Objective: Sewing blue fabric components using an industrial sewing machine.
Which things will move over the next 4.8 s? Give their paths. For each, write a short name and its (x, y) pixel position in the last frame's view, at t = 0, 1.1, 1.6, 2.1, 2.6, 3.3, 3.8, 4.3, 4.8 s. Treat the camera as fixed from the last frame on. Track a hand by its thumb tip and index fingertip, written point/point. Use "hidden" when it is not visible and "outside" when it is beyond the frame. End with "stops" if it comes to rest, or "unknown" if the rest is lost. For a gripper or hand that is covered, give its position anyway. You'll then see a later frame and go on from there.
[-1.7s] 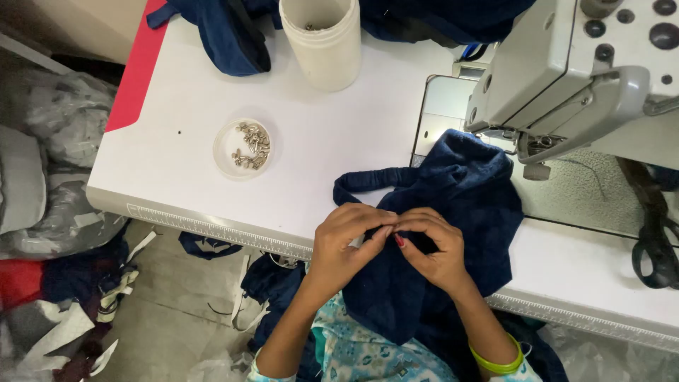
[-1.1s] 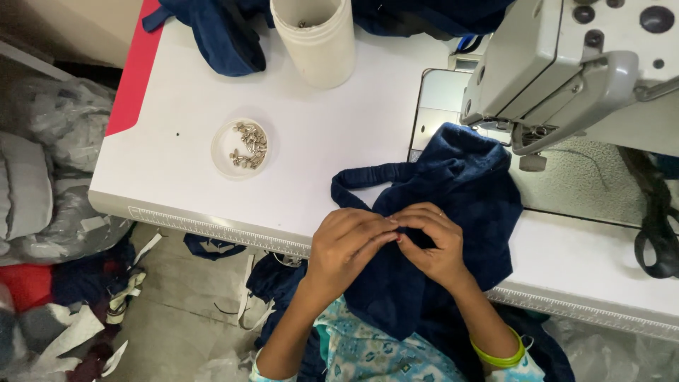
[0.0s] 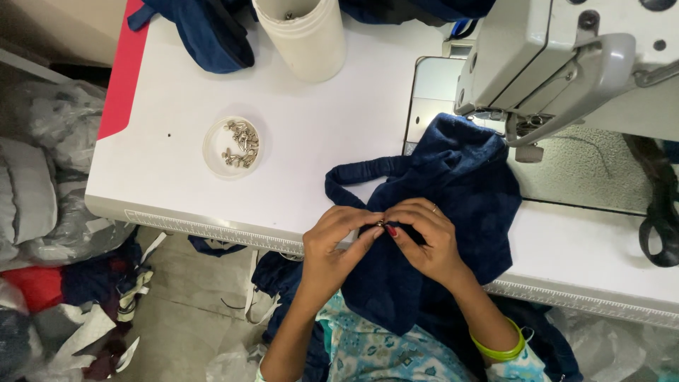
silver zipper slider: (381, 224) (404, 221) (417, 217) (416, 216) (418, 217) (414, 224) (420, 219) (420, 222) (426, 211)
left hand: (379, 231)/(376, 213) (388, 230)/(385, 214) (408, 224)/(400, 216) (410, 225)/(399, 216) (409, 224)/(404, 214) (407, 230)/(398, 221) (412, 222)/(405, 212) (412, 227)/(403, 218) (418, 213)/(411, 207)
right hand: (390, 226)/(389, 218) (412, 220)/(408, 213) (421, 212)/(420, 214) (422, 212)/(420, 214) (418, 212)/(422, 213) (416, 214)/(419, 220) (426, 214)/(424, 215) (422, 214)/(424, 217) (434, 203)/(433, 209)

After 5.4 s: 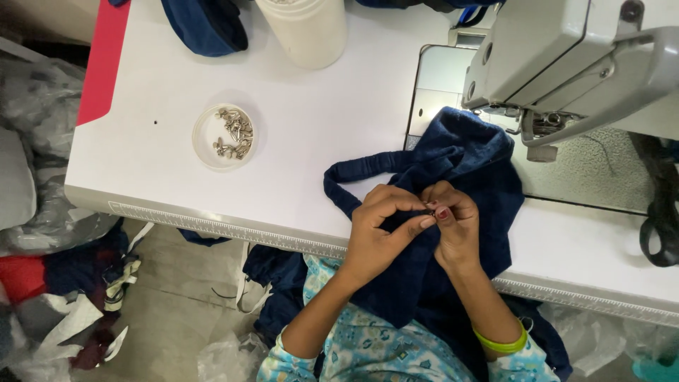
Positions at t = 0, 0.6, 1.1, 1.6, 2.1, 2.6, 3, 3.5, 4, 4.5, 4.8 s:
navy blue velvet garment with strap: (447, 203) (442, 206) (426, 213) (423, 214) (423, 212) (429, 214) (441, 209) (447, 208) stops
silver zipper slider: (433, 213) (434, 215) (315, 162) (204, 154) (210, 129) stops
silver zipper slider: hidden hidden hidden hidden (232, 157) (231, 169) (385, 218) hidden hidden hidden hidden
left hand: (432, 223)/(426, 209) (431, 225)/(423, 211) (307, 169)/(297, 160) (209, 150)/(205, 144) (226, 161)/(225, 153) (236, 176)/(234, 163) (377, 228)/(380, 214) (379, 236)/(386, 223) (374, 236)/(381, 228) (377, 231)/(380, 221) (377, 230)/(382, 221)
right hand: (436, 210)/(434, 212) (441, 218)/(433, 208) (423, 222)/(423, 213) (427, 224)/(423, 216) (425, 220)/(420, 213) (412, 216)/(410, 212) (401, 218)/(401, 214) (391, 232)/(391, 221) (387, 230)/(383, 221) (391, 224)/(390, 217) (389, 224)/(390, 218)

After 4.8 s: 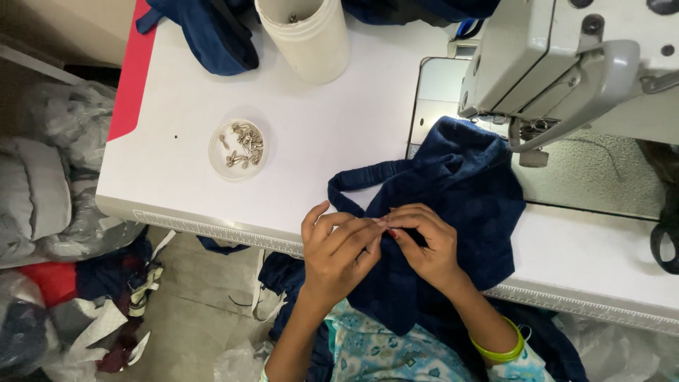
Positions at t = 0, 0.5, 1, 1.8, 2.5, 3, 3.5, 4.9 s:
silver zipper slider: hidden hidden hidden (405, 231) (403, 235) (407, 232) (408, 230) (423, 232)
left hand: (377, 232)/(380, 223) (377, 233)/(381, 226) (385, 232)/(383, 226) (397, 234)/(386, 225) (397, 236)/(388, 227) (400, 236)/(391, 230) (401, 232)/(393, 225) (421, 222)/(412, 217)
right hand: (390, 227)/(391, 221) (390, 229)/(390, 222) (396, 227)/(398, 219) (411, 226)/(409, 227) (405, 229)/(409, 228) (409, 229)/(414, 229) (413, 223)/(415, 227) (429, 225)/(434, 222)

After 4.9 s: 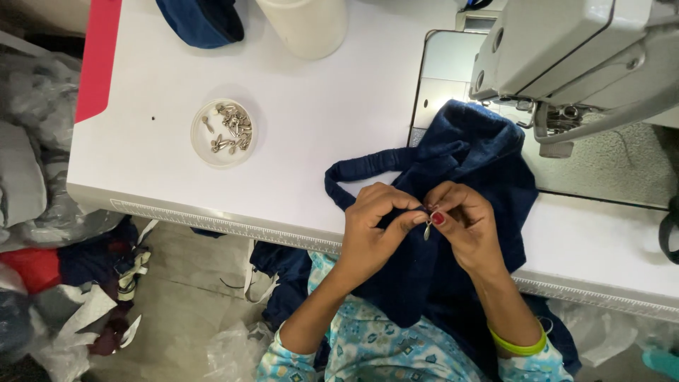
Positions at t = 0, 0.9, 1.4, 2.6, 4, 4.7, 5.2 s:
silver zipper slider: (428, 226) (434, 256) (410, 271) (395, 277) (420, 286) hidden hidden
left hand: (426, 216)/(416, 210) (433, 247)/(434, 206) (409, 280)/(402, 272) (391, 275)/(391, 285) (413, 297)/(408, 294) (414, 311)/(397, 320) (411, 279)/(400, 281)
right hand: (433, 217)/(438, 214) (441, 235)/(454, 249) (416, 253)/(437, 264) (399, 304)/(399, 248) (427, 273)/(437, 274) (422, 307)/(442, 320) (419, 274)/(437, 286)

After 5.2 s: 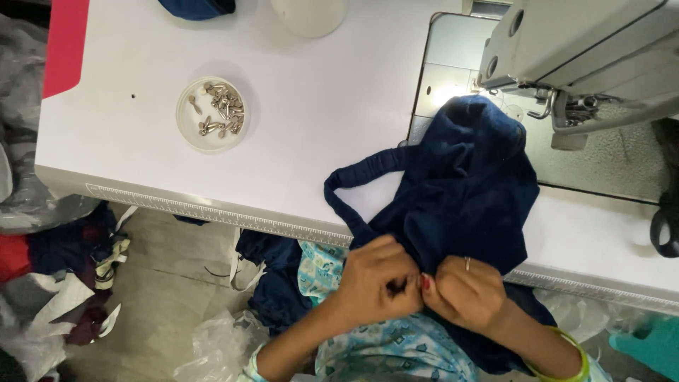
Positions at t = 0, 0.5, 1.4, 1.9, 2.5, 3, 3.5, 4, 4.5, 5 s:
navy blue velvet garment with strap: (459, 199) (465, 204) (463, 203) (463, 209) (453, 215) (457, 210) (460, 206) (459, 204) (456, 211) (464, 211)
silver zipper slider: hidden (422, 269) (442, 286) (441, 315) (433, 301) (426, 289) (421, 290) (426, 292) (420, 308) (450, 268)
left hand: (417, 281)/(405, 283) (413, 267)/(413, 278) (435, 293)/(428, 291) (436, 316)/(426, 315) (415, 340)/(395, 345) (420, 294)/(408, 292) (414, 293)/(409, 305) (419, 298)/(415, 303) (426, 311)/(403, 317) (439, 277)/(429, 282)
right hand: (424, 275)/(442, 287) (479, 282)/(478, 270) (450, 287)/(464, 281) (446, 302)/(454, 314) (418, 333)/(437, 341) (446, 291)/(450, 290) (429, 310)/(426, 276) (439, 314)/(456, 287) (430, 296)/(437, 304) (431, 271)/(459, 244)

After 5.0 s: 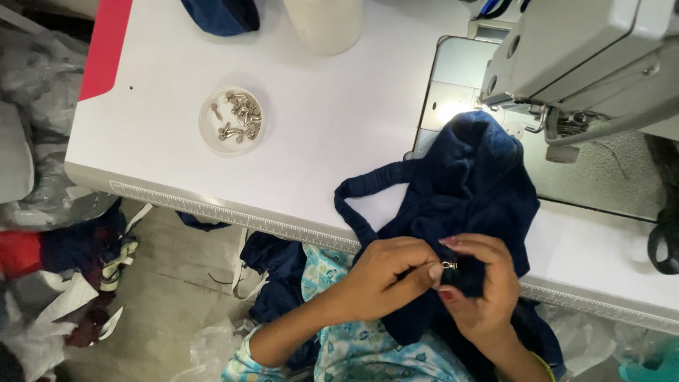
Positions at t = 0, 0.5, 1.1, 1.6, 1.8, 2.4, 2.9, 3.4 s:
left hand: (437, 273)/(427, 278) (437, 263)/(429, 273) (235, 125)/(226, 113) (431, 256)/(426, 242) (429, 263)/(422, 249) (424, 307)/(425, 299) (413, 306)/(419, 301) (437, 310)/(435, 297)
right hand: (430, 269)/(457, 245) (439, 267)/(439, 253) (443, 253)/(433, 238) (441, 263)/(441, 253) (442, 268)/(439, 260) (434, 325)/(437, 321) (431, 332)/(433, 332) (450, 315)/(460, 304)

